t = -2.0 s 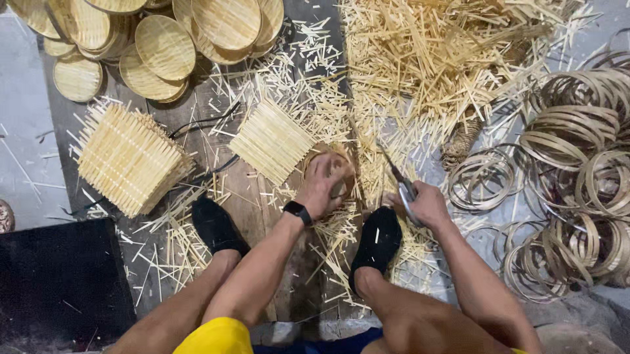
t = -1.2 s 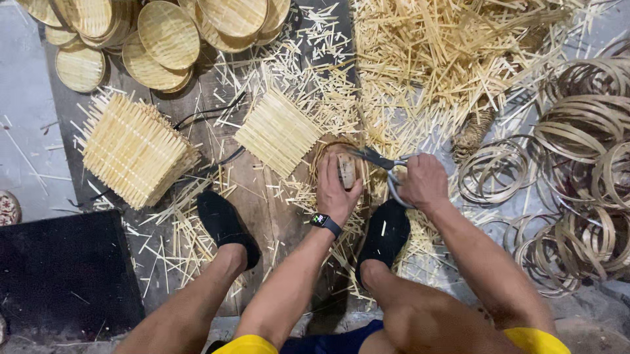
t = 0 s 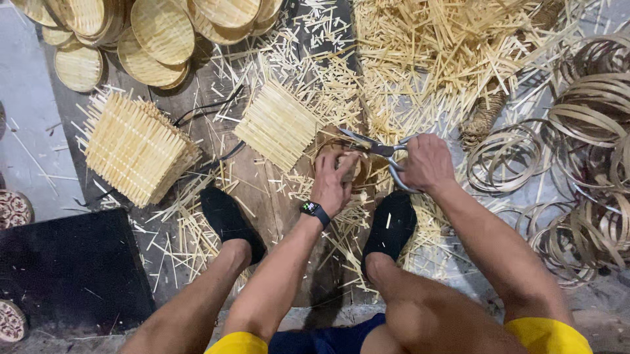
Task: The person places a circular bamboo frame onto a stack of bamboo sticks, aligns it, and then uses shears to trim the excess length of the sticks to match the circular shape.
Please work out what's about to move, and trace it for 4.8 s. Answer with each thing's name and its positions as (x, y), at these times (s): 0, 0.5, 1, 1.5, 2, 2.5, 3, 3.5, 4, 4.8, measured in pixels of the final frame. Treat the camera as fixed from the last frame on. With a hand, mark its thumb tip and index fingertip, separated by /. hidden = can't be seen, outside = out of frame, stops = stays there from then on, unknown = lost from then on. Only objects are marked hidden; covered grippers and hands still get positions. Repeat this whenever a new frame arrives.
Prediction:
large metal shears: (384, 150) (389, 151) (391, 151) (393, 152) (391, 152) (388, 153) (422, 134) (414, 135) stops
round wooden mold with handle: (341, 167) (341, 162) (342, 165) (340, 162) (340, 164) (345, 168) (343, 171) (353, 178) (347, 176) (344, 173)
round woven bamboo tray: (341, 168) (340, 164) (340, 166) (339, 164) (339, 165) (344, 169) (342, 172) (353, 180) (347, 179) (343, 176)
left hand: (345, 182)/(356, 152) (352, 184)/(355, 160) (349, 185)/(342, 148) (340, 178)/(331, 146) (359, 180)/(347, 149) (353, 193)/(364, 165) (331, 161)/(317, 146) (336, 159)/(333, 157) (323, 172)/(333, 171) (333, 191)/(338, 190)
right hand: (399, 164)/(417, 151) (407, 162)/(419, 155) (412, 163)/(422, 152) (410, 161)/(425, 152) (403, 166)/(425, 153) (401, 166)/(421, 148) (417, 155)/(453, 146) (370, 158)/(374, 158) (371, 173)/(371, 178) (367, 184)/(369, 184)

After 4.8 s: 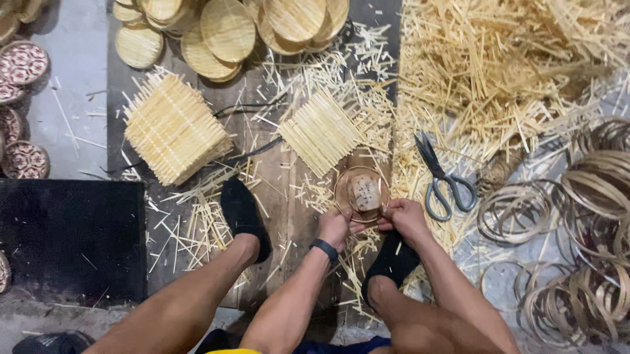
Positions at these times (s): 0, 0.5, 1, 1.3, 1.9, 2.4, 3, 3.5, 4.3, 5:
round wooden mold with handle: (362, 194) (378, 195) (389, 204) (397, 205) (367, 192) (356, 188) hidden hidden hidden hidden
round woven bamboo tray: (361, 196) (374, 193) (317, 191) (205, 10) outside stops
woven bamboo stick mat: (321, 134) (321, 134) (321, 134) (321, 134) (321, 134) (324, 131) (349, 183) (352, 187) (354, 179) (365, 170)
left hand: (349, 209)/(353, 208) (367, 182)/(368, 175) (310, 165)/(312, 164) (206, 56)/(210, 51) (351, 178)/(344, 173) (303, 140)/(285, 111) (322, 189)/(317, 179) (327, 192)/(324, 189) (339, 177)/(333, 164) (358, 200)/(367, 173)
right hand: (383, 208)/(384, 209) (372, 202)/(388, 179) (397, 203)/(403, 183) (405, 202)/(412, 186) (387, 189)/(385, 183) (374, 194)/(373, 186) (377, 185)/(381, 182) (376, 191)/(383, 192) (378, 184)/(386, 183) (524, 208)/(540, 209)

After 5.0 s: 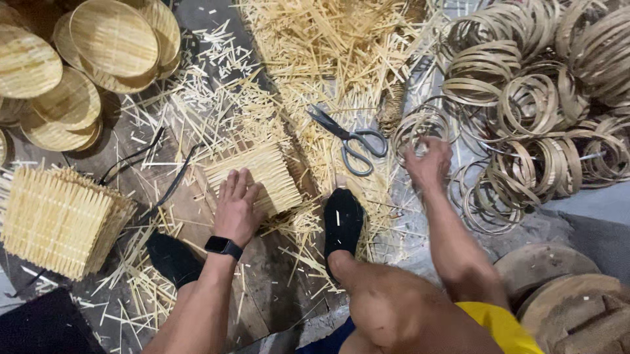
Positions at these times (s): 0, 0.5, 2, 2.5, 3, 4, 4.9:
woven bamboo stick mat: (254, 183) (249, 203) (249, 203) (249, 203) (249, 203) (249, 203) (280, 201)
thin bamboo ring: (423, 138) (314, 195) (236, 202) (244, 197) (258, 189) (267, 185) (282, 193)
left hand: (263, 213)/(259, 184) (266, 172)/(275, 164) (200, 197)/(207, 217) (201, 197)/(202, 196) (229, 193)/(225, 189) (239, 187)/(232, 184) (266, 168)/(267, 164)
right hand: (408, 149)/(419, 144) (363, 189)/(357, 190) (261, 182)/(273, 200) (267, 185)/(272, 176) (280, 174)/(283, 167) (290, 174)/(294, 169) (286, 209)/(289, 216)

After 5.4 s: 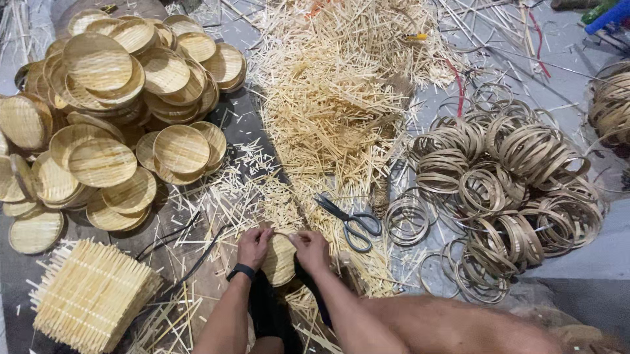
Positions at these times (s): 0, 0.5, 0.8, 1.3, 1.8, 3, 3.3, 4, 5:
large metal shears: (345, 217) (345, 217) (345, 217) (331, 216) (330, 225) (309, 235) (309, 235) (301, 238) (304, 234)
round wooden mold with handle: hidden hidden (270, 259) (257, 254) (260, 245) (268, 248) stops
woven bamboo stick mat: (280, 258) (276, 264) (269, 261) (258, 256) (260, 245) (268, 249) stops
thin bamboo ring: (281, 259) (276, 265) (269, 260) (258, 255) (260, 244) (267, 248) stops
left hand: (270, 231)/(268, 235) (268, 237)/(266, 245) (265, 246)/(259, 235) (264, 278)/(259, 265) (275, 255)/(263, 236) (276, 257)/(257, 235) (279, 258)/(264, 236) (280, 261)/(281, 241) (274, 265)/(265, 239)
right hand: (291, 237)/(298, 240) (288, 243)/(298, 247) (313, 209)/(320, 209) (348, 233)/(351, 223) (334, 248)/(340, 237) (318, 235)/(329, 227) (320, 236)/(327, 224) (317, 234)/(323, 227) (311, 237)/(322, 221)

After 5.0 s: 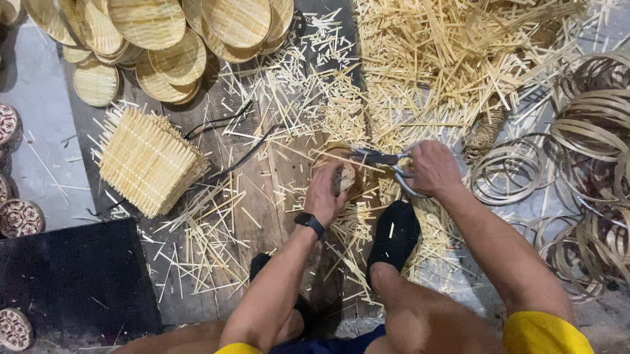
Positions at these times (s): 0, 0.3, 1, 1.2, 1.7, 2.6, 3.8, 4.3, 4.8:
large metal shears: (389, 159) (390, 158) (383, 159) (395, 162) (433, 140) (441, 142) stops
round wooden mold with handle: (340, 175) (338, 174) (346, 179) (344, 175) (350, 177) (354, 178) (382, 188) (347, 179) (339, 184)
woven bamboo stick mat: (339, 176) (337, 175) (346, 179) (345, 176) (350, 177) (355, 180) (224, 102) (163, 30) (163, 30)
thin bamboo ring: (339, 175) (337, 174) (346, 179) (345, 175) (350, 176) (355, 179) (224, 102) (163, 30) (163, 30)
left hand: (343, 194)/(341, 163) (348, 191)/(343, 165) (350, 196)/(357, 180) (342, 197)/(354, 180) (337, 155)/(334, 152) (337, 191)/(341, 188) (220, 120)/(232, 123) (331, 174)/(328, 170) (188, 177)/(158, 159)
right hand: (397, 172)/(418, 155) (409, 166)/(420, 157) (405, 165)/(418, 158) (411, 173)/(422, 166) (415, 171)/(429, 157) (377, 186)/(378, 191) (391, 187)/(384, 180) (368, 169)/(363, 159) (351, 179)/(353, 173)

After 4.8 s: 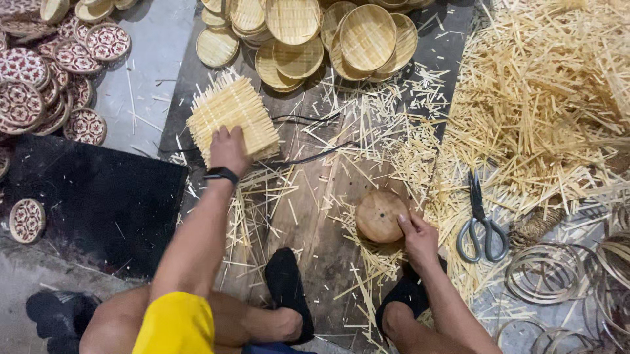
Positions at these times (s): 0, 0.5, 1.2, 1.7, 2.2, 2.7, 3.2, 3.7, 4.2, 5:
woven bamboo stick mat: (230, 118) (233, 119) (377, 170) (387, 209) (400, 226) stops
thin bamboo ring: hidden hidden hidden hidden hidden (594, 284) (585, 312) (440, 292) (427, 269) (401, 241)
left hand: (256, 153)/(240, 126) (237, 133)/(231, 125) (364, 204)/(369, 200) (357, 205)/(348, 196) (351, 200)/(339, 186) (335, 192)/(327, 183) (415, 242)/(415, 242) (399, 229)/(403, 251) (389, 203)/(384, 228) (386, 197)/(377, 211)
right hand: (399, 216)/(399, 211) (416, 213)/(408, 218) (437, 211)/(416, 210) (402, 221)/(408, 216) (517, 246)/(522, 249) (590, 284)/(596, 284) (595, 325)/(601, 317) (537, 293)/(508, 298) (500, 246)/(491, 274) (439, 207)/(449, 227)

